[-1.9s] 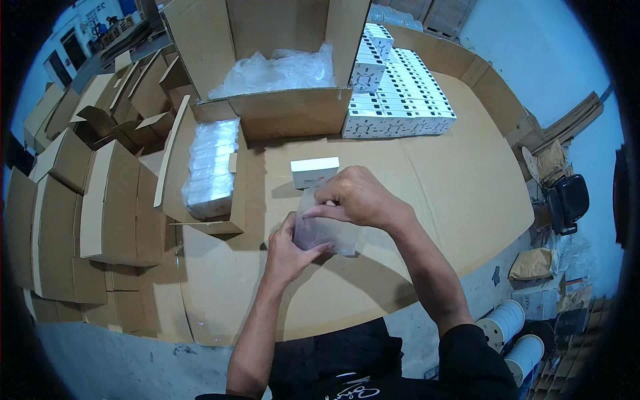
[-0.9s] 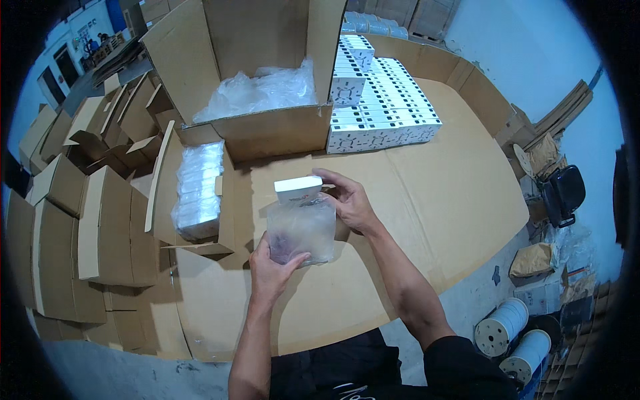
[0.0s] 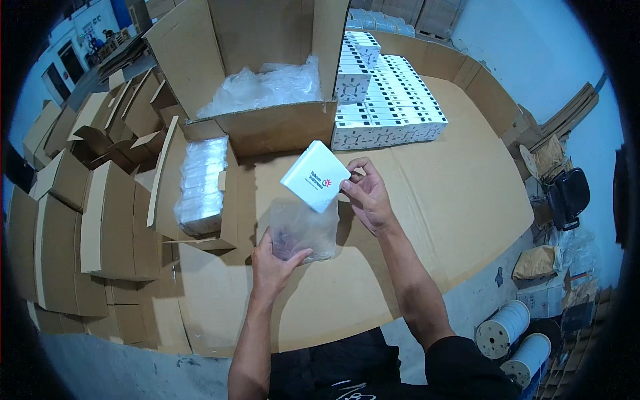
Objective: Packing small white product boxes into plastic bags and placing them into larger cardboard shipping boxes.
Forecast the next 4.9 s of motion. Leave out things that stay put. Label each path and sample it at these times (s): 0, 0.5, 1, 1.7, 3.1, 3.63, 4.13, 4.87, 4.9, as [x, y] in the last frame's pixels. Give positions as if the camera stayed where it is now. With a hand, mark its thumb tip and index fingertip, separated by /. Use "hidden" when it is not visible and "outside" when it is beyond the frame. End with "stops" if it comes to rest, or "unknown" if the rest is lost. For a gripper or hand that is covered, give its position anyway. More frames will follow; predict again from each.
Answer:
small white product box: [316, 177] [311, 205] [303, 230] [302, 216] [305, 224] stops
clear plastic bag: [299, 229] [309, 231] [301, 230] [300, 215] [301, 222] [302, 220] [302, 220] [307, 225] [306, 225]
left hand: [310, 251]/[289, 229] [307, 245]/[294, 231] [284, 230]/[279, 222] [268, 208]/[272, 200] [289, 220]/[284, 223] [286, 215]/[276, 224] [292, 234]/[281, 238] [313, 229]/[301, 212] [313, 229]/[301, 212]
right hand: [343, 183]/[349, 169] [335, 197]/[337, 183] [320, 199]/[316, 195] [322, 191]/[308, 192] [322, 216]/[324, 216] [337, 218]/[331, 217] [329, 217]/[320, 205] [331, 222]/[321, 206] [330, 223]/[319, 207]

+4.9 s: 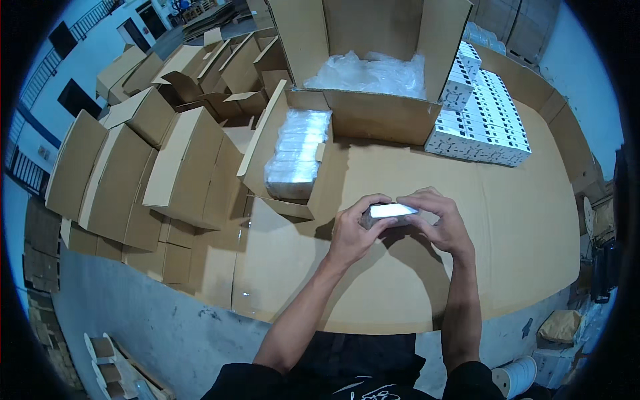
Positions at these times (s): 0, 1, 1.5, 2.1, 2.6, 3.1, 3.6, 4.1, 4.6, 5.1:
small white product box: [391, 214] [299, 176] [278, 190] [283, 198] stops
clear plastic bag: [390, 214] [293, 173] [278, 188] [283, 196] stops
small white product box: hidden hidden hidden hidden hidden [469, 70] [464, 68] [495, 96] [396, 183] [391, 185]
left hand: [393, 220]/[386, 201] [358, 272]/[356, 247] [359, 271]/[356, 254] [359, 271]/[357, 253] [353, 263]/[355, 243] [368, 239]/[371, 221] [373, 222]/[376, 205] [376, 206]/[378, 193] [365, 181]/[373, 180] [373, 195]/[369, 175]
right hand: [411, 219]/[405, 200] [334, 189]/[333, 171] [309, 200]/[304, 188] [302, 199]/[302, 198] [424, 148]/[422, 142] [473, 83]/[476, 59] [467, 78]/[469, 59] [500, 106]/[503, 94] [412, 202]/[413, 185] [406, 201]/[419, 183]

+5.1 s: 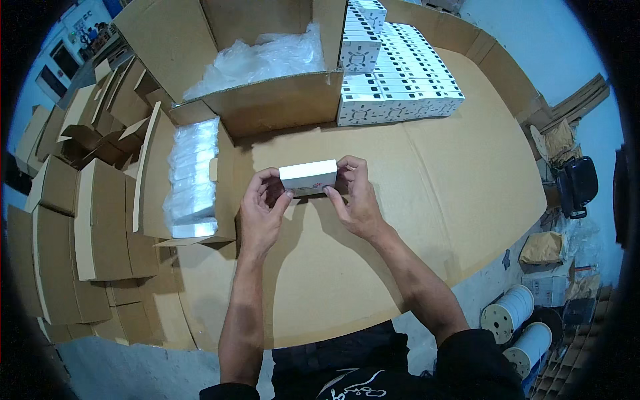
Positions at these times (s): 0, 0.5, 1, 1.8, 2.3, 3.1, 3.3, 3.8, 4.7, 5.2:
clear plastic bag: hidden hidden hidden [203, 32] [220, 87] [310, 238] [314, 233] [316, 241] [321, 250] [316, 258]
left hand: [292, 193]/[282, 171] [296, 199]/[284, 176] [271, 133]/[266, 128] [193, 31]/[186, 28] [209, 112]/[204, 100] [280, 239]/[277, 231] [277, 240]/[276, 229] [285, 237]/[297, 237] [296, 250]/[300, 238] [297, 236]/[299, 229]
right hand: [331, 188]/[340, 165] [328, 194]/[337, 159] [326, 208]/[343, 155] [338, 203]/[350, 157] [341, 205]/[353, 165] [338, 235]/[340, 244] [346, 228]/[347, 240] [346, 231]/[348, 244] [353, 231]/[345, 219] [327, 241]/[329, 225]

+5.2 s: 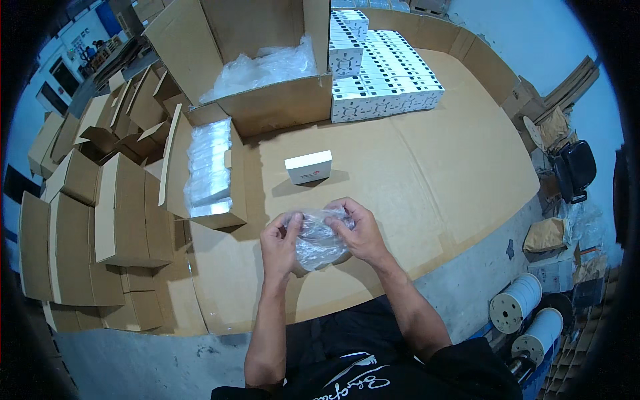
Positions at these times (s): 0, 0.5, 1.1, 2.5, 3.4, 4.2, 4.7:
clear plastic bag: [318, 238] [318, 244] [310, 228] [311, 213] [315, 232] [317, 230] [315, 234]
left hand: [299, 218]/[302, 213] [288, 211]/[292, 208] [283, 211]/[285, 209] [291, 219]/[294, 219] [281, 210]/[291, 218] [320, 233]/[303, 214] [318, 234]/[303, 219]
right hand: [327, 221]/[327, 208] [325, 236]/[326, 222] [337, 200]/[338, 190] [340, 215]/[340, 224] [336, 208]/[336, 219] [338, 208]/[334, 213] [325, 210]/[321, 193]

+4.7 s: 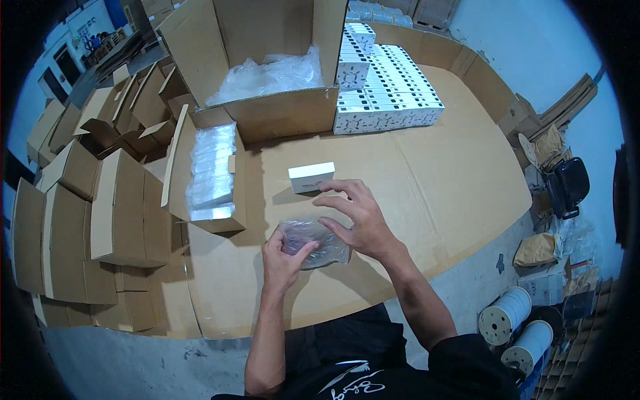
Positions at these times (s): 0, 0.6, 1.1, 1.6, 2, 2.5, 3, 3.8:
clear plastic bag: [314, 243] [315, 246] [315, 247] [319, 237] [320, 237] [312, 225] [311, 223] [305, 226]
left hand: [317, 243]/[302, 227] [316, 239]/[299, 224] [318, 243]/[302, 227] [330, 252]/[305, 224] [331, 255]/[305, 224] [320, 247]/[296, 223] [320, 243]/[295, 223] [316, 242]/[290, 223]
right hand: [326, 220]/[323, 202] [331, 227]/[331, 221] [322, 233]/[323, 223] [324, 241]/[303, 222] [329, 233]/[307, 220] [339, 174]/[327, 156] [331, 179]/[325, 162] [342, 176]/[345, 167]

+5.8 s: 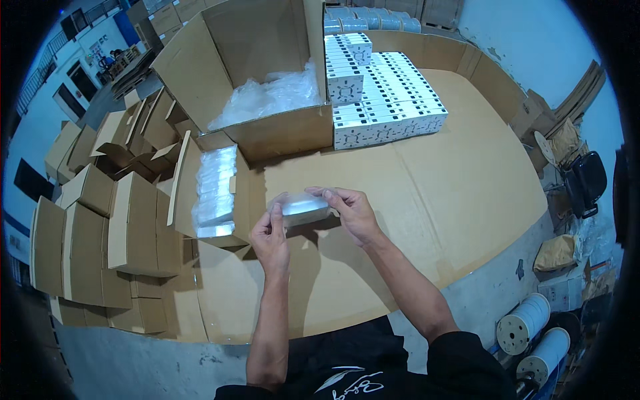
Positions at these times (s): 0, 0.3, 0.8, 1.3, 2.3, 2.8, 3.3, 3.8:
small white product box: [305, 210] [305, 209] [313, 214] [312, 213] [313, 214] [315, 189] [230, 206] [213, 217]
clear plastic bag: [301, 208] [302, 206] [311, 211] [306, 211] [309, 214] [311, 189] [225, 204] [211, 215]
left hand: [276, 205]/[284, 200] [273, 199]/[283, 190] [304, 208]/[304, 203] [296, 205]/[290, 211] [312, 217]/[305, 201] [309, 264]/[294, 241] [295, 276]/[287, 259] [297, 275]/[289, 259]
right hand: [321, 195]/[311, 192] [314, 210]/[310, 188] [332, 207]/[329, 206] [326, 200]/[325, 187] [334, 210]/[325, 194] [335, 189]/[329, 179] [255, 207]/[251, 193] [250, 218]/[219, 206]

